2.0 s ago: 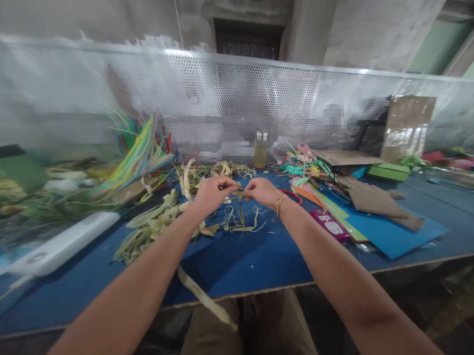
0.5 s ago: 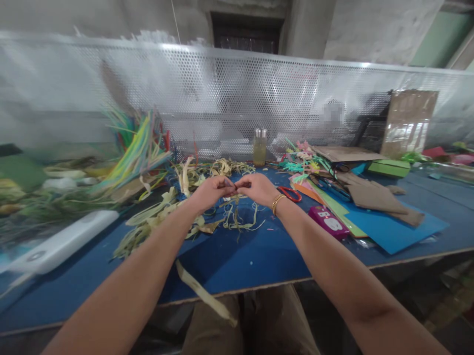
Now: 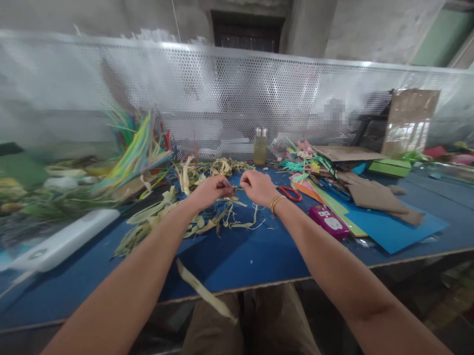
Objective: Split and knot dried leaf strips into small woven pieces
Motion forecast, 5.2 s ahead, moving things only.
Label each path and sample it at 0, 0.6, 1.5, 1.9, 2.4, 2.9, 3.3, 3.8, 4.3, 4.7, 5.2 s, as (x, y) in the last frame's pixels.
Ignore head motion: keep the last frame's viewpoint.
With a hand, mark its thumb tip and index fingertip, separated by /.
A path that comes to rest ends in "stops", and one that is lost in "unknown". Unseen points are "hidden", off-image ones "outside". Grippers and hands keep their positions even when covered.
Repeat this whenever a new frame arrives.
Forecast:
knotted dried leaf piece: (232, 199) (232, 197) (233, 196) (233, 196) (234, 196) (236, 194) stops
right hand: (243, 185)/(242, 187) (234, 193)/(233, 188) (237, 187)/(239, 192) (237, 186)/(240, 191) (238, 185)/(240, 189) (237, 187)/(238, 192) (238, 190)/(238, 191) (237, 182)/(240, 187) (242, 178)/(243, 183) (245, 175)/(247, 181) (247, 166)/(247, 179)

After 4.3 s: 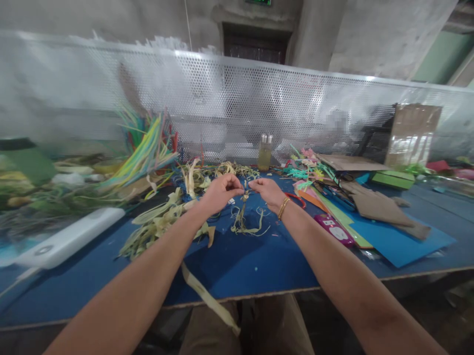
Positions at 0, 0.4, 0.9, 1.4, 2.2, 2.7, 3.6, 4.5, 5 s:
left hand: (243, 192)/(239, 189) (242, 194)/(238, 187) (247, 191)/(245, 191) (240, 188)/(236, 194) (227, 173)/(225, 178) (235, 183)/(234, 187) (228, 183)/(228, 186) (227, 182)/(223, 191) (243, 193)/(237, 196)
right hand: (248, 183)/(249, 188) (252, 180)/(253, 186) (254, 171)/(253, 184) (243, 185)/(247, 175) (247, 193)/(252, 172) (246, 196)/(249, 175) (252, 194)/(252, 176) (245, 200)/(243, 185) (241, 196)/(242, 182)

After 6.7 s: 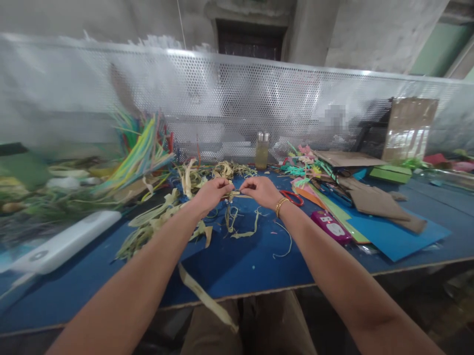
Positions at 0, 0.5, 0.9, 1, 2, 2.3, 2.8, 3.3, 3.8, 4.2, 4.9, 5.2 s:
knotted dried leaf piece: (232, 196) (232, 198) (233, 198) (233, 197) (234, 199) (233, 200) (240, 201) (235, 189) (239, 192) stops
left hand: (238, 187)/(231, 192) (239, 190)/(233, 194) (239, 191)/(233, 192) (238, 190)/(232, 191) (241, 190)/(236, 193) (240, 183)/(236, 193) (243, 193)/(241, 191) (234, 182)/(228, 183) (238, 188)/(232, 189) (239, 193)/(234, 194) (238, 186)/(231, 187) (236, 186)/(230, 188)
right hand: (242, 192)/(241, 193) (238, 200)/(244, 202) (245, 192)/(251, 195) (246, 192)/(251, 195) (245, 181)/(249, 184) (243, 179)/(246, 184) (245, 171)/(245, 179) (240, 183)/(244, 177) (241, 195)/(240, 190) (242, 194)/(241, 192) stops

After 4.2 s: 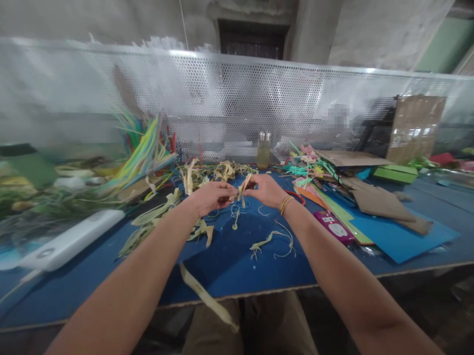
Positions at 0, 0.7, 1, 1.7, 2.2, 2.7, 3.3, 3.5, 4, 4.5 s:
knotted dried leaf piece: (241, 192) (239, 192) (238, 192) (238, 194) (239, 194) (240, 196) (241, 200) stops
left hand: (240, 193)/(235, 193) (239, 186)/(233, 187) (237, 185)/(232, 187) (239, 190)/(233, 192) (239, 191)/(233, 193) (238, 194)/(233, 195) (244, 200)/(241, 202) (247, 202)/(244, 204) (245, 194)/(238, 196) (243, 193)/(236, 194)
right hand: (243, 194)/(242, 191) (242, 191)/(241, 190) (243, 191)/(241, 191) (241, 206)/(238, 189) (246, 200)/(248, 202) (251, 207)/(251, 208) (246, 195)/(249, 197) (245, 191)/(249, 195) (241, 200)/(240, 187) (240, 198)/(240, 196)

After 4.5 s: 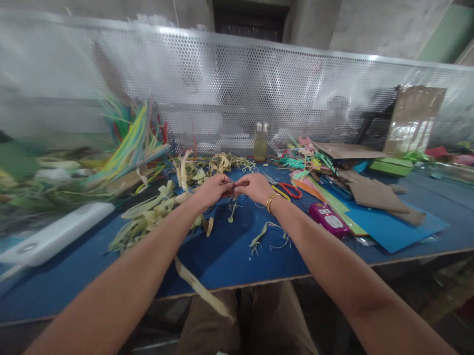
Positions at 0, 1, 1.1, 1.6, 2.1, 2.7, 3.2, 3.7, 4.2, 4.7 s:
knotted dried leaf piece: (235, 193) (235, 194) (234, 194) (236, 192) (238, 192) (240, 189) (239, 188) (240, 191) (229, 183) (227, 190)
left hand: (238, 185)/(231, 186) (235, 190)/(235, 190) (235, 190)/(235, 191) (237, 190)/(234, 187) (237, 188)/(236, 187) (237, 181)/(232, 180) (236, 183)/(232, 184) (238, 184)/(233, 185) (233, 174)/(226, 174) (216, 167)/(209, 165)
right hand: (236, 191)/(235, 189) (237, 186)/(240, 189) (237, 185)/(240, 188) (239, 185)/(239, 189) (238, 186)/(240, 190) (242, 182)/(245, 186) (245, 181)/(247, 185) (242, 178)/(244, 180) (234, 181)/(237, 177) (233, 188)/(234, 186)

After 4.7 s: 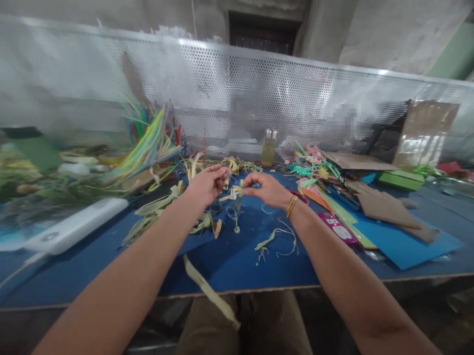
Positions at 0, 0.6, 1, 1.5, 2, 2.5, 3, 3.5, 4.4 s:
knotted dried leaf piece: (237, 193) (242, 187) (240, 183) (244, 188) (242, 188) (239, 190) (226, 184) (205, 169) (227, 178)
red and yellow scissors: (297, 196) (297, 196) (297, 196) (297, 196) (297, 196) (297, 196) (297, 196) (297, 196) (283, 180)
left hand: (227, 171)/(221, 168) (220, 170)/(215, 168) (248, 190)/(244, 182) (245, 187)/(240, 186) (243, 185)/(242, 182) (247, 188)/(238, 192) (230, 175)/(231, 172) (201, 150)/(198, 151) (223, 173)/(219, 169)
right hand: (243, 192)/(244, 190) (248, 185)/(245, 173) (243, 184)/(244, 175) (248, 190)/(240, 177) (247, 186)/(248, 187) (244, 188)/(247, 191) (252, 180)/(251, 184) (270, 181)/(272, 181) (276, 187)/(277, 179)

